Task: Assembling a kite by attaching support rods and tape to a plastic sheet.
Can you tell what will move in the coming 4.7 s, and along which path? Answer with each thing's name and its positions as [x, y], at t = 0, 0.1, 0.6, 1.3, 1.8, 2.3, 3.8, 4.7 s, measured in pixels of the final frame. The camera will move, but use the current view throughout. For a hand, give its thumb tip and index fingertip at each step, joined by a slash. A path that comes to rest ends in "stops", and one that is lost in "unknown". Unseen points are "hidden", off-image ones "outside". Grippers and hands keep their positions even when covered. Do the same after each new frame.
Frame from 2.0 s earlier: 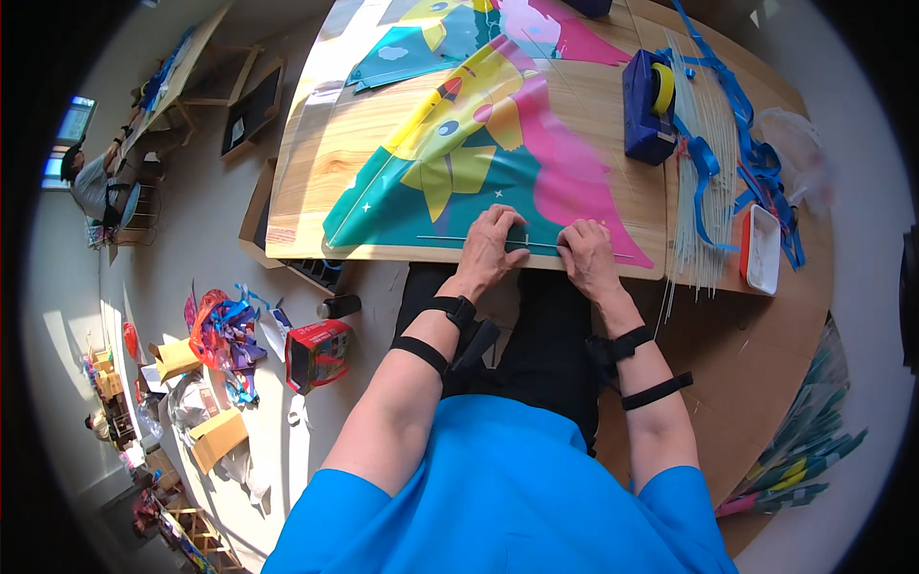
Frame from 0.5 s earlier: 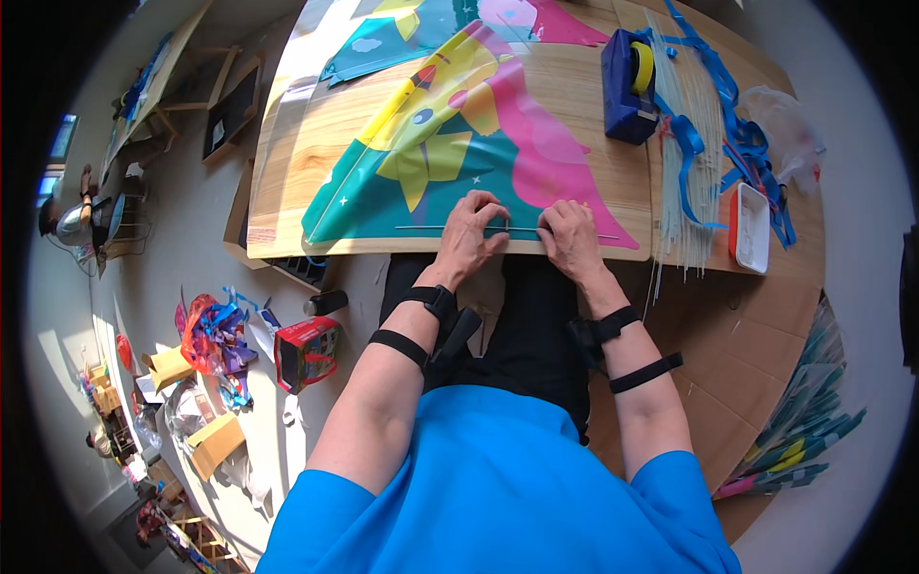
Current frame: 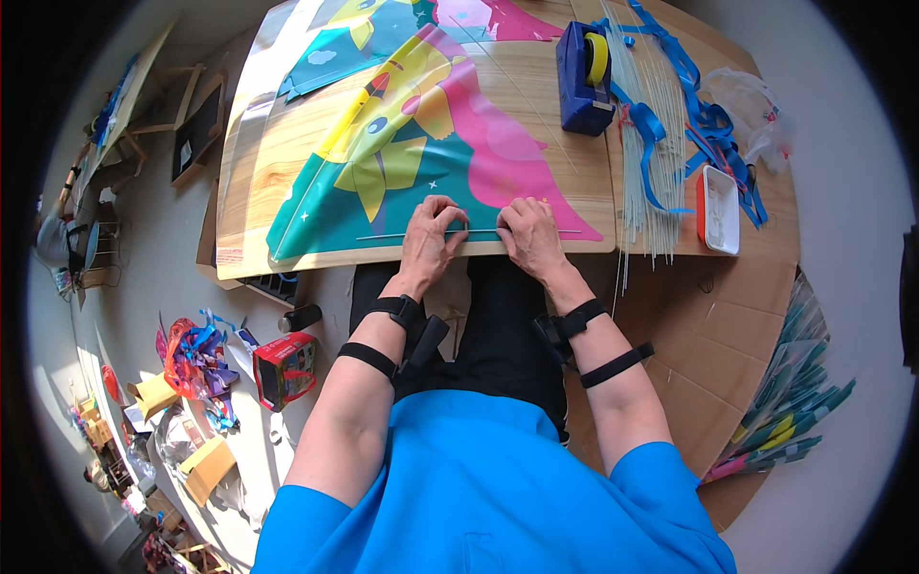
thin white rod: hidden hidden hidden hidden hidden hidden [581, 233] [548, 269]
left hand: [462, 236]/[463, 219] [462, 236]/[463, 219] [463, 236]/[463, 218] [467, 237]/[464, 211] [459, 240]/[455, 199] [459, 286]/[474, 252] [541, 342]/[549, 351] [541, 320]/[544, 321]
right hand: [504, 230]/[506, 224] [503, 230]/[505, 224] [505, 228]/[506, 224] [506, 235]/[509, 226] [628, 218]/[632, 220] [687, 181]/[688, 178] [573, 276]/[555, 268] [552, 249]/[535, 247]

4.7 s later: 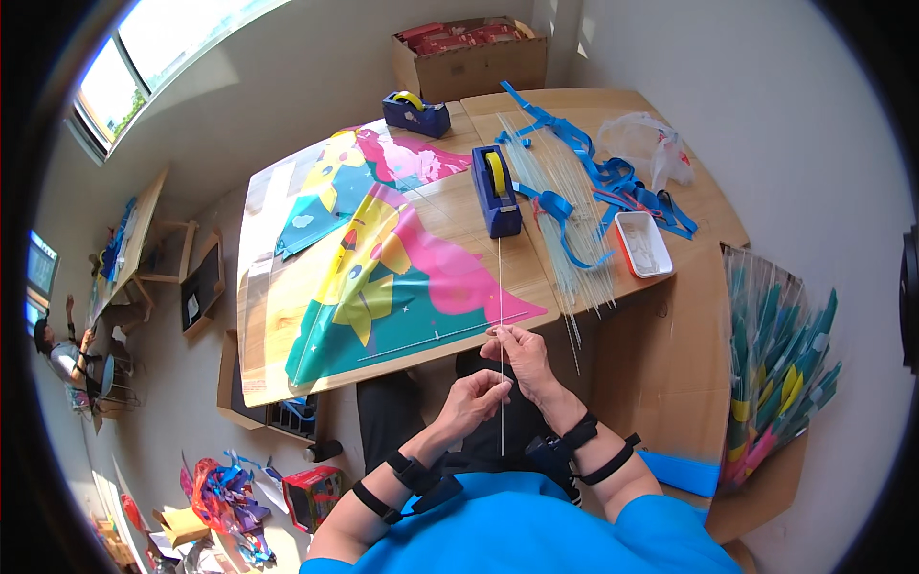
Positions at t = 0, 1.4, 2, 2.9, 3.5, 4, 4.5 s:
thin white rod: [501, 344] [529, 309] [537, 308] [496, 335] hidden hidden hidden
long strip of clear tape: hidden [504, 206] [526, 251] [568, 354] [540, 329] [528, 332] [438, 400]
left hand: [506, 383]/[511, 385] [538, 347]/[542, 345] [549, 339]/[550, 341] [506, 360]/[506, 369] [519, 221]/[511, 231] [485, 225]/[484, 229] [318, 368]/[315, 363]
right hand: [500, 329]/[488, 332] [506, 207]/[511, 210] [540, 274]/[541, 277] [588, 406]/[589, 404] [568, 421]/[567, 420] [571, 425]/[571, 423] [552, 421]/[551, 418]

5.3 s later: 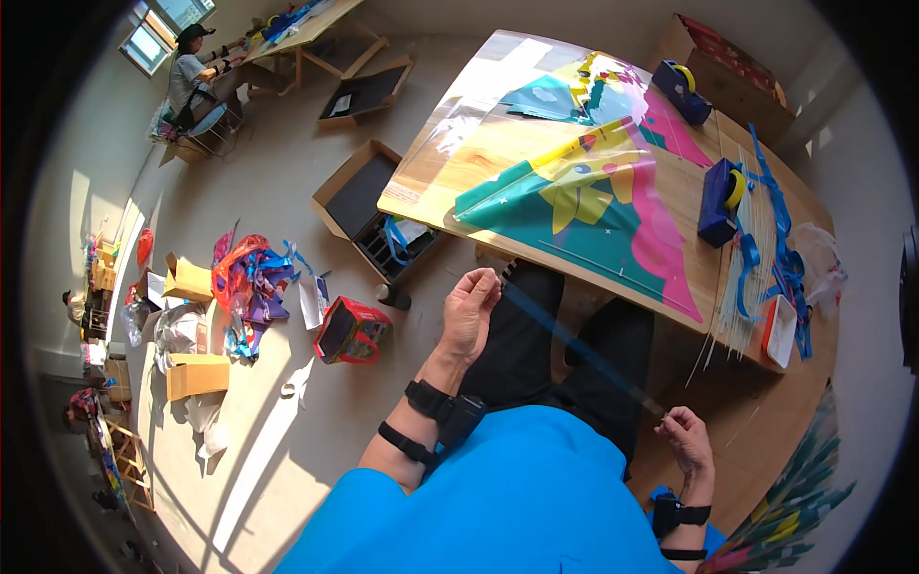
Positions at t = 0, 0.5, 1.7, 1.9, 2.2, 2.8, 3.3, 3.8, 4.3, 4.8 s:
long strip of clear tape: [582, 349] [588, 329] [592, 332] [604, 294] [616, 280] stops
left hand: [488, 278]/[487, 272] [473, 272]/[472, 269] [487, 290]/[487, 287] [491, 248]/[493, 247] [520, 223]/[518, 220] [526, 237]/[522, 236] [525, 241]/[519, 241] stops
right hand: [667, 419]/[669, 416] [685, 376]/[684, 374] [680, 368]/[680, 368] [696, 332]/[695, 332] [698, 318]/[705, 315] stops

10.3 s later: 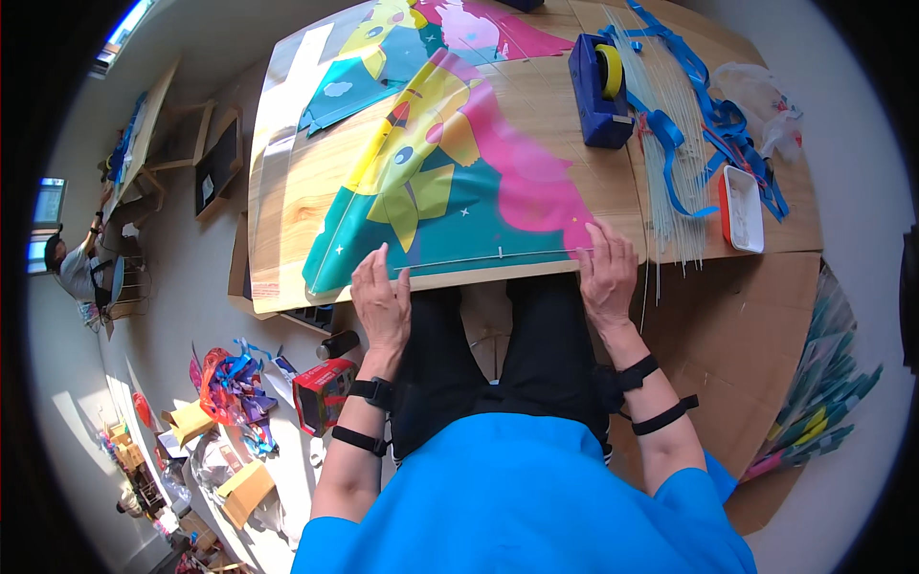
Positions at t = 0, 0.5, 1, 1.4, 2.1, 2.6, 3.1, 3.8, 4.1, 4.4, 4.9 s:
small piece of clear tape: hidden hidden hidden hidden hidden [630, 113] [627, 105] [625, 137] [624, 136] [613, 150] [512, 255]
left hand: [410, 273]/[384, 248] [446, 298]/[410, 258] [431, 295]/[394, 259] [444, 301]/[413, 255] [426, 299]/[396, 253] [521, 310]/[535, 273] [514, 324]/[531, 277] [513, 328]/[529, 277] [512, 325]/[530, 274] [512, 316]/[529, 279] [490, 311]/[500, 274]
right hand: [582, 252]/[594, 225] [471, 288]/[479, 237] [536, 282]/[562, 232] [578, 288]/[613, 237] [559, 287]/[580, 238] [632, 114]/[634, 123] [625, 108]/[639, 120] [628, 138]/[624, 144] [618, 144]/[615, 150] [620, 156]/[609, 162] [522, 255]/[519, 258]

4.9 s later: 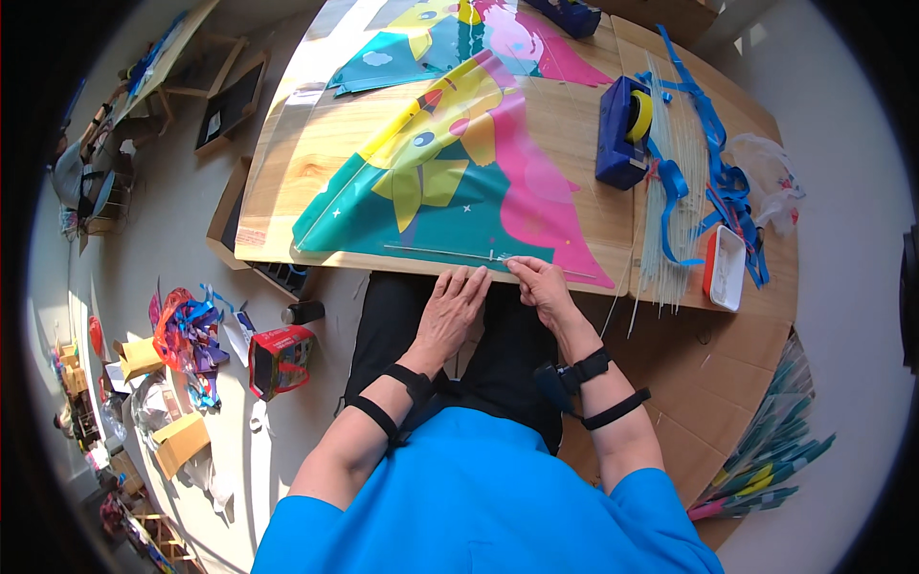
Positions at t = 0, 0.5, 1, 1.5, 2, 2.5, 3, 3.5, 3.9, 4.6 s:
small piece of clear tape: hidden hidden hidden hidden hidden hidden hidden [624, 151] [622, 177] [514, 238]
left hand: [467, 309]/[486, 275] [469, 312]/[488, 273] [474, 305]/[491, 266] [471, 297]/[492, 265] [474, 295]/[493, 266] [470, 300]/[489, 270] [488, 300]/[501, 260] [504, 323]/[531, 300] [499, 325]/[530, 299] [444, 293]/[466, 260]
right hand: [511, 262]/[507, 264] [507, 260]/[503, 261] [506, 258]/[503, 261] [506, 259]/[502, 261] [513, 243]/[527, 240] [501, 241]/[519, 241] [599, 214]/[600, 213] [628, 155]/[632, 168] [625, 181]/[622, 190] [525, 259]/[512, 249]

